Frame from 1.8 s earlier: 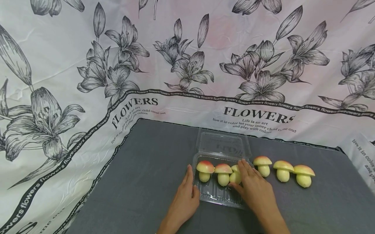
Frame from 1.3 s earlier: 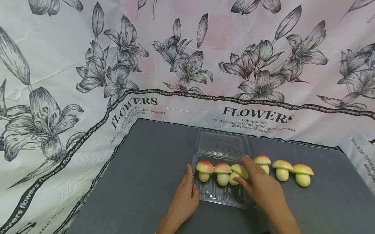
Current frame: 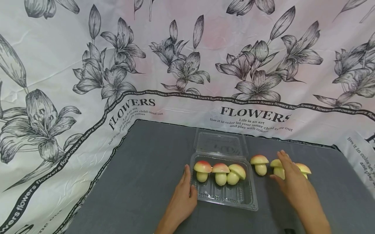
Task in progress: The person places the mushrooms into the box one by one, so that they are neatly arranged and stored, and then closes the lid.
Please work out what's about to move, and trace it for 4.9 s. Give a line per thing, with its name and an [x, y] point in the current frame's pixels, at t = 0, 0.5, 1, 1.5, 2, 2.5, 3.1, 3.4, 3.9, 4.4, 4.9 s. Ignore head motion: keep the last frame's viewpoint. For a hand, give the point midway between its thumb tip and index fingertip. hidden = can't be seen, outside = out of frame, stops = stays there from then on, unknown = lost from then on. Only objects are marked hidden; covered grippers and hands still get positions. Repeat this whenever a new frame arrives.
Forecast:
right hand: [276, 164] [289, 166] [297, 169] [301, 170] [303, 170] [301, 170] [301, 169] [303, 171] [304, 172] [307, 169] [304, 166]

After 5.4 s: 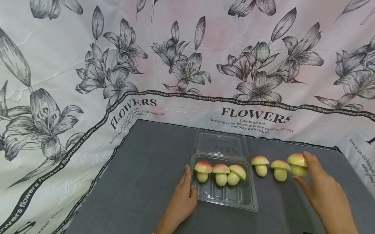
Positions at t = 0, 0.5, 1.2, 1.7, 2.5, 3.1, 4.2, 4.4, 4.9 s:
yellow toy mushroom with red cap: [298, 164] [290, 164] [277, 166] [261, 167] [245, 169] [231, 173] [212, 181] [210, 182] [207, 183]
right hand: [301, 165] [293, 165] [279, 167] [263, 169] [248, 170] [233, 174] [217, 182] [215, 183] [212, 184]

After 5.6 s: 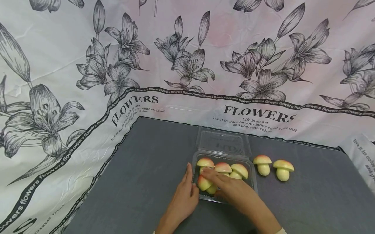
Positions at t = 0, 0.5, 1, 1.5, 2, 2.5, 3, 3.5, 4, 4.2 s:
right hand: [213, 184] [212, 183] [212, 183] [211, 182] [211, 183] [216, 183] [240, 165] [269, 155] [283, 157] [283, 159]

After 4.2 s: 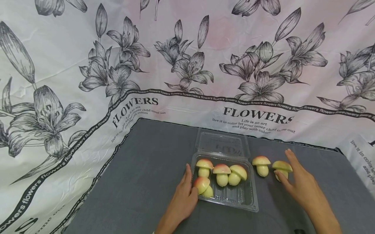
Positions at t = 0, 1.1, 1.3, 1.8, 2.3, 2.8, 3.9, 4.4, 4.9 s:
yellow toy mushroom with red cap: [282, 170] [282, 170] [282, 170] [282, 170] [282, 169] [285, 167] [281, 163] [275, 162] [269, 162]
right hand: [282, 160] [281, 166] [282, 166] [282, 167] [282, 168] [286, 166] [282, 162] [278, 161] [272, 164]

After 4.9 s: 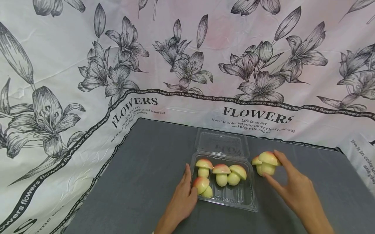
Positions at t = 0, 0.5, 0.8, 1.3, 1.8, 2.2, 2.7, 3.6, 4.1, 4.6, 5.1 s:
yellow toy mushroom with red cap: [268, 162] [263, 165] [257, 166] [249, 169] [243, 172] [236, 175] [228, 181] [221, 183] [220, 184] stops
right hand: [272, 164] [266, 165] [261, 169] [252, 170] [247, 174] [240, 177] [230, 183] [226, 186] stops

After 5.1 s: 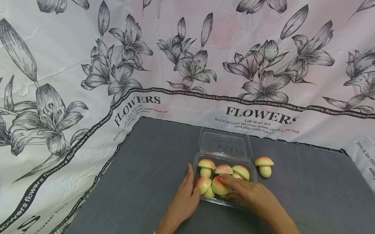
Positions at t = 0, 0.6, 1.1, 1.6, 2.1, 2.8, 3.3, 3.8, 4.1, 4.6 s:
right hand: [226, 187] [229, 189] [234, 187] [249, 176] [257, 168] [268, 166] stops

